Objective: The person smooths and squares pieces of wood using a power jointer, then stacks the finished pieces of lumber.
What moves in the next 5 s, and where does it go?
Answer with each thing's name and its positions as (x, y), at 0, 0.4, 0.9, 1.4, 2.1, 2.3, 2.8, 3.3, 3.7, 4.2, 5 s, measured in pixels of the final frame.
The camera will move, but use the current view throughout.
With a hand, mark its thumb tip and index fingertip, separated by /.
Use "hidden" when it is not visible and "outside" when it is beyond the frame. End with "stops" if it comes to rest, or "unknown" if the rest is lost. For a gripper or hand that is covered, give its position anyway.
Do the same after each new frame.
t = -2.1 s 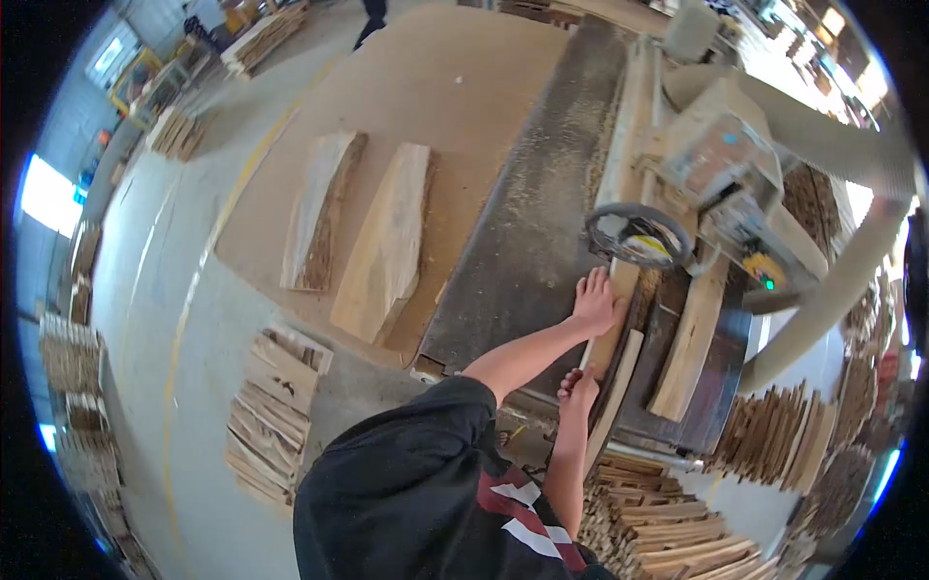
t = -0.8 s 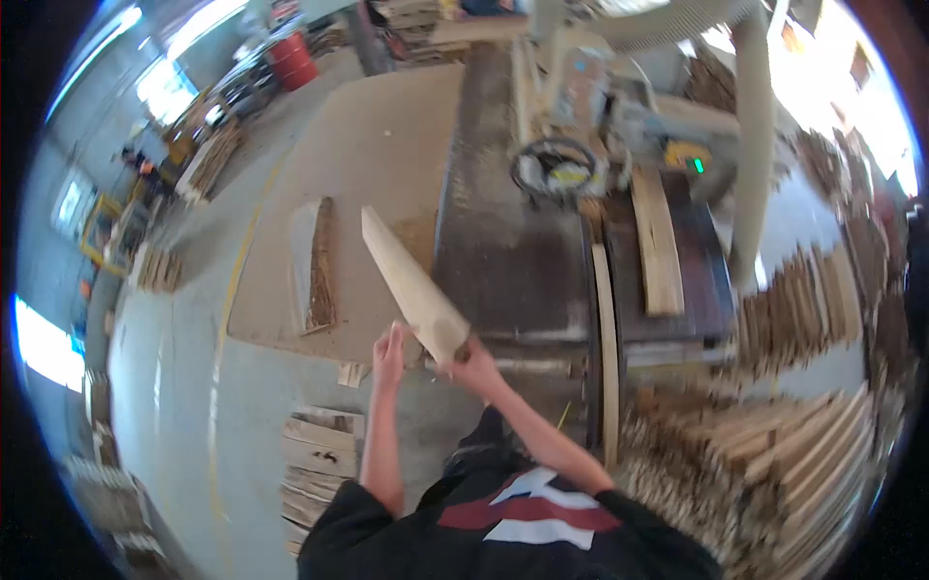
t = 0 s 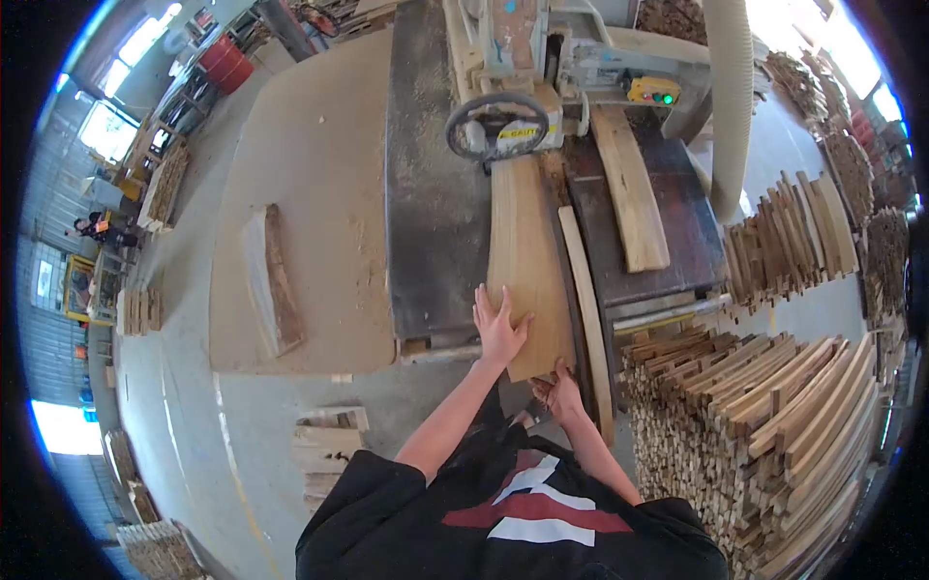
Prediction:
wide pale tapered plank: (525, 268) (518, 224) (509, 200) (501, 172) hidden hidden hidden hidden hidden hidden hidden
bark-edged plank: (271, 280) (271, 280) (271, 280) (268, 276) (372, 329) (437, 300) (518, 277) (518, 212) (514, 192) hidden hidden
left hand: (526, 320)/(502, 291) (514, 254)/(488, 228) (493, 206)/(480, 186) (273, 310)/(252, 320) (419, 365)/(400, 369) (472, 363)/(440, 343) (538, 330)/(513, 299) (524, 213)/(495, 190) (306, 126)/(319, 124) (73, 355)/(64, 318) unknown
right hand: (558, 363)/(539, 368) (547, 298)/(535, 321) (543, 245)/(534, 267) (524, 181)/(517, 199) (444, 413)/(446, 373) (492, 395)/(499, 386) (553, 368)/(527, 375) (542, 261)/(534, 286) (532, 208)/(518, 235) (520, 286)/(514, 298) outside

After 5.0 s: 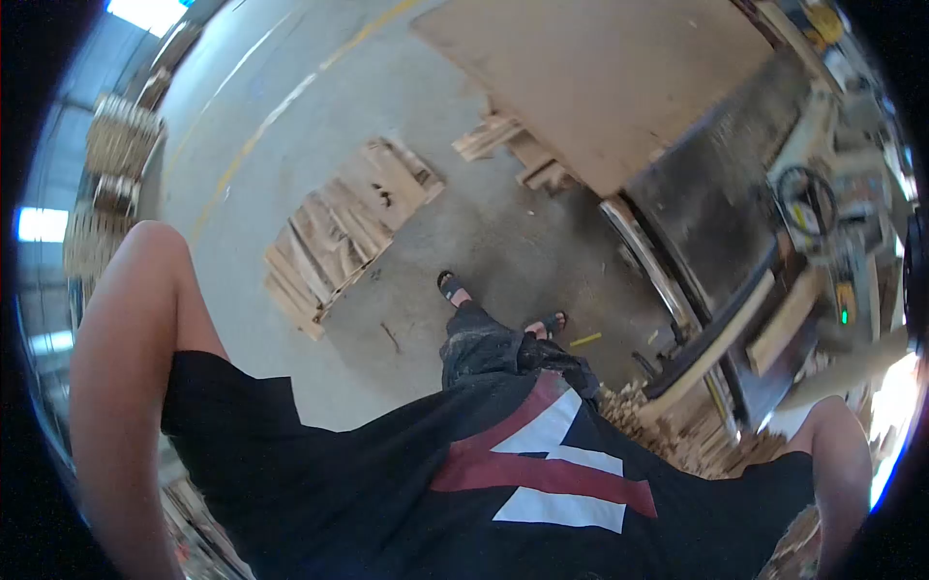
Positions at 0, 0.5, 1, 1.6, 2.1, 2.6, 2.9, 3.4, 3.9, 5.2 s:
bunch of knotty rough planks: (343, 226) (343, 226) (343, 226) (343, 240) (353, 248) (369, 262) (373, 263) (359, 240) (456, 113) hidden

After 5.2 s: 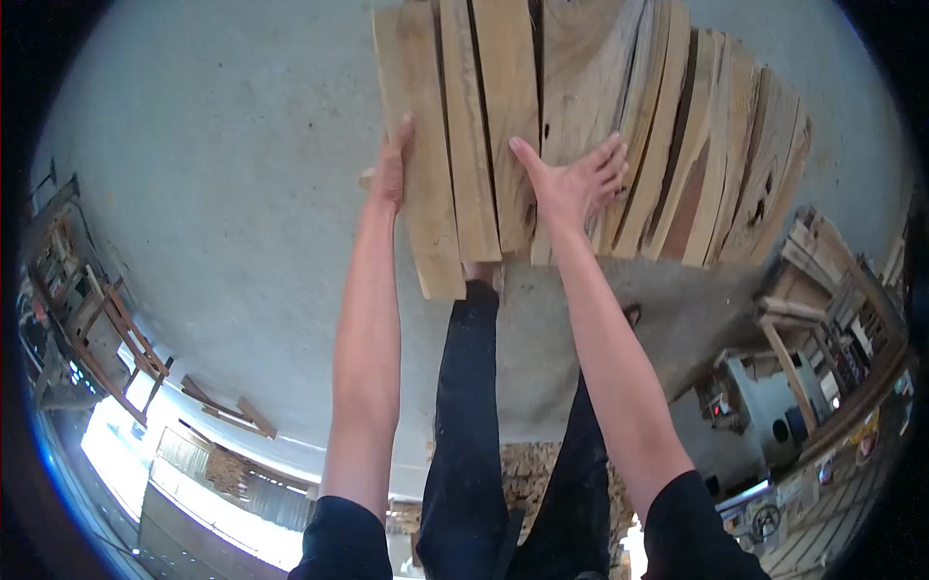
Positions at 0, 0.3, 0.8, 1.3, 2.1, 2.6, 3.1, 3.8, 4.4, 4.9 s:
bunch of mixed-width planks: (501, 133) (485, 156) (474, 183) (458, 211) (444, 202) (431, 213) (436, 223) (824, 451) (847, 508) hidden
left hand: (411, 121)/(416, 118) (396, 185)/(413, 176) (389, 201)/(411, 196) (347, 202)/(396, 190) (378, 197)/(403, 194) (352, 174)/(390, 171) (384, 201)/(407, 187) outside/(596, 529) unknown
right hand: (516, 148)/(622, 138) (495, 199)/(593, 188) (558, 243)/(549, 256) (526, 251)/(505, 250) (474, 214)/(518, 190) (464, 193)/(496, 184) (464, 225)/(494, 190) (662, 541)/(667, 406) (826, 502)/(824, 483) (828, 497)/(827, 496)

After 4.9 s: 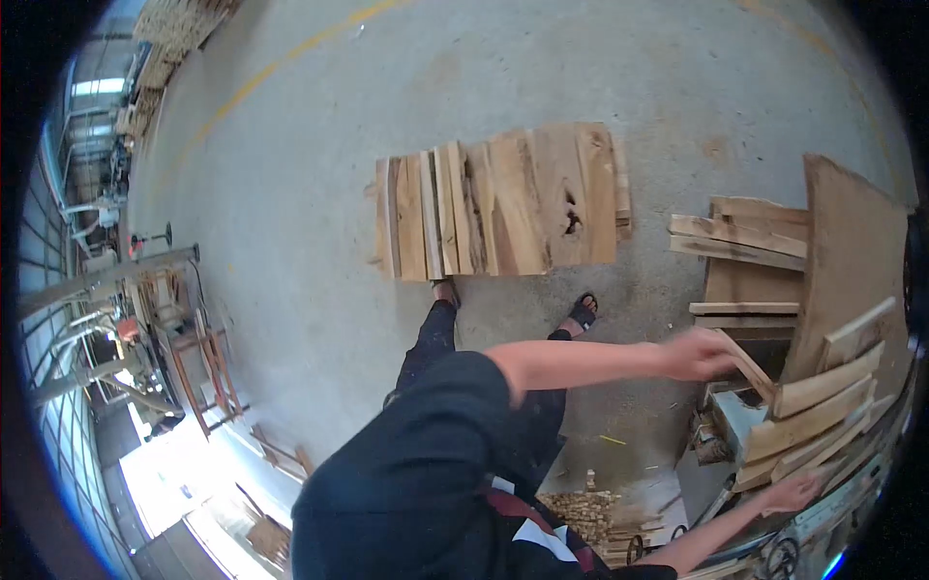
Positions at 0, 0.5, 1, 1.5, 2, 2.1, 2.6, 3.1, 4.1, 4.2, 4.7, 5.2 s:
bunch of long wooden planks: (431, 213) (431, 213) (398, 206) (391, 197) (386, 205) (388, 205) (386, 211) (393, 211) (450, 203) (515, 220) (838, 427) (865, 444)
left hand: (732, 364)/(731, 362) (365, 219)/(370, 226) (373, 213)/(392, 219) (357, 208)/(372, 209) (363, 209)/(375, 212) (364, 208)/(376, 211) (363, 210)/(377, 214) (363, 216)/(382, 213) (367, 205)/(393, 200) (394, 196)/(425, 191) (884, 289)/(869, 304) (874, 407)/(884, 358)
right hand: (817, 474)/(821, 476) (453, 226)/(479, 219) (431, 217)/(460, 222) (417, 223)/(439, 222) (435, 206)/(449, 214) (437, 205)/(452, 214) (441, 194)/(450, 206) (441, 195)/(438, 206) (543, 246)/(520, 242) (598, 268)/(567, 260) (852, 491)/(842, 449) (851, 449)/(853, 464)

